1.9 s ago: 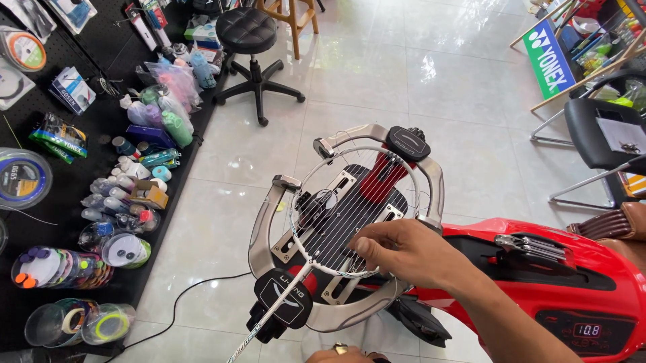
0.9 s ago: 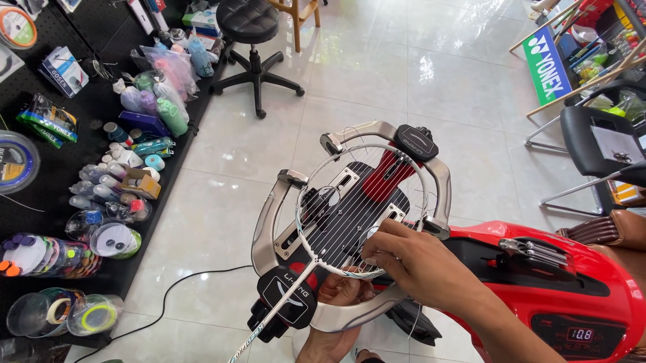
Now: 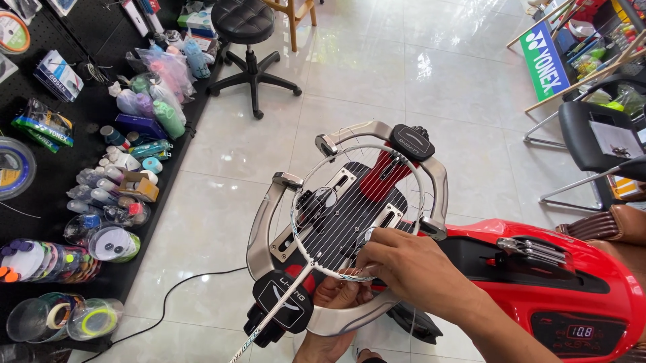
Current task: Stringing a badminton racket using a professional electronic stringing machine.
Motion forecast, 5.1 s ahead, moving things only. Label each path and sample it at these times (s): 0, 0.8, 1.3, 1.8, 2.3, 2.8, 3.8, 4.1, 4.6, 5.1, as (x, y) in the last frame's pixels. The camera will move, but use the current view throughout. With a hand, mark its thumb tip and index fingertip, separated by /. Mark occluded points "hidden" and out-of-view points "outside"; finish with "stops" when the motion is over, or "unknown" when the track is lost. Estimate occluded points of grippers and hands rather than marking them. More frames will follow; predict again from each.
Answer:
white racket string: (355, 270) (354, 265) (354, 265) (352, 265) (371, 269) (359, 281) (351, 280) (351, 281) (363, 287) (361, 277)
left hand: (353, 282)/(358, 272) (348, 278)/(359, 268) (346, 282)/(354, 280) (342, 284)/(350, 270) (341, 285)/(347, 279) (342, 282)/(353, 274) (339, 280)/(350, 272) (341, 280)/(352, 270) (341, 285)/(351, 279) (342, 285)/(350, 279)
right hand: (371, 271)/(365, 267) (372, 263)/(356, 249) (376, 265)/(356, 250) (368, 266)/(352, 251) (405, 275)/(390, 250) (409, 332)/(406, 346) (370, 348)/(374, 352) (369, 350)/(373, 352) (407, 307)/(404, 294) (385, 279)/(371, 257)

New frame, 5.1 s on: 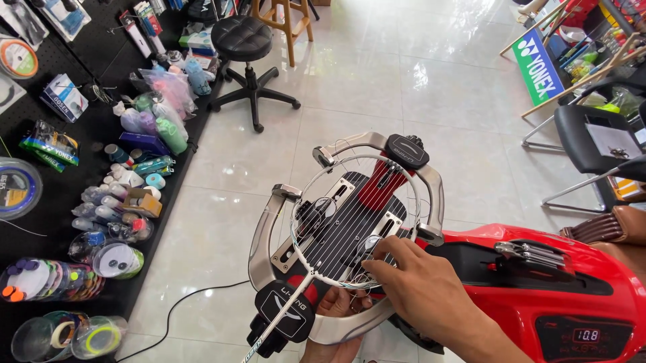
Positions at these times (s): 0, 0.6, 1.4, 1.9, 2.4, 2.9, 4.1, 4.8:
right hand: (383, 283)/(368, 262) (386, 280)/(372, 260) (384, 280)/(367, 256) (384, 277)/(375, 263) (394, 299)/(382, 283) (379, 312)/(375, 297) (390, 277)/(370, 262) (379, 279)/(360, 274)

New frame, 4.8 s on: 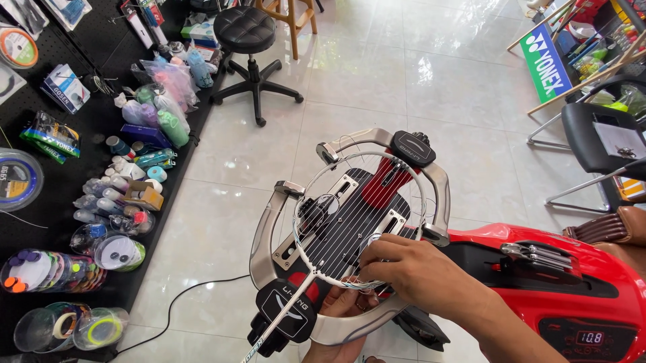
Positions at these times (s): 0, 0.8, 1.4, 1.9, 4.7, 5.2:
white racket string: (357, 279) (356, 280) (360, 281) (361, 281) (350, 308) (351, 309)

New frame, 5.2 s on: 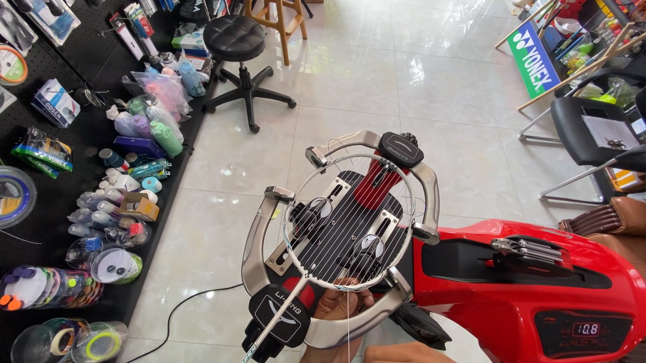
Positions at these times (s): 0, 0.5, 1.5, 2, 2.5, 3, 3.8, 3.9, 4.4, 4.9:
white racket string: (348, 313) (372, 289) (371, 270) (360, 257) (354, 273) (347, 273) (334, 263) (336, 262) (348, 277) (358, 268)
left hand: (351, 293)/(355, 280) (350, 293)/(355, 282) (378, 358)/(370, 327) (338, 277)/(337, 264) (325, 278)/(328, 264) (315, 273)/(317, 258) (315, 270)/(317, 259) (316, 270)/(319, 259) (318, 264)/(321, 257) (337, 246)/(343, 243)
right hand: outside (391, 316)/(389, 299) (407, 267)/(385, 254) (394, 264)/(385, 250) (379, 283)/(372, 269) (364, 283)/(370, 271) (371, 282)/(363, 276) (374, 282)/(361, 275) (374, 287)/(365, 271) (377, 290)/(367, 272)

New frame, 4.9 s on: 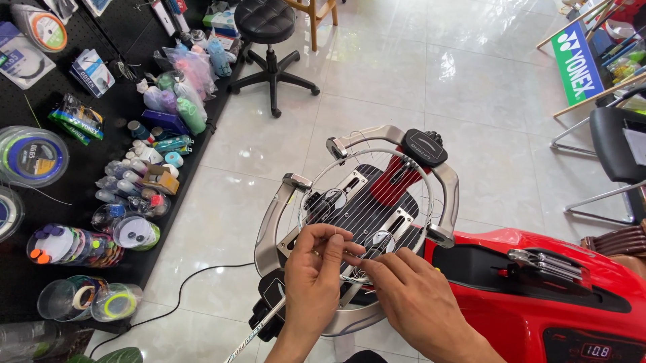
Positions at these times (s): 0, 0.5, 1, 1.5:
white racket string: (355, 262) (362, 269) (363, 274) (359, 275)
left hand: (337, 238)/(343, 237) (342, 249)/(346, 247) (343, 249)/(346, 240) (334, 273)/(340, 251)
right hand: (372, 286)/(365, 267) (384, 283)/(376, 263) (377, 279)/(377, 267) (374, 278)/(379, 271)

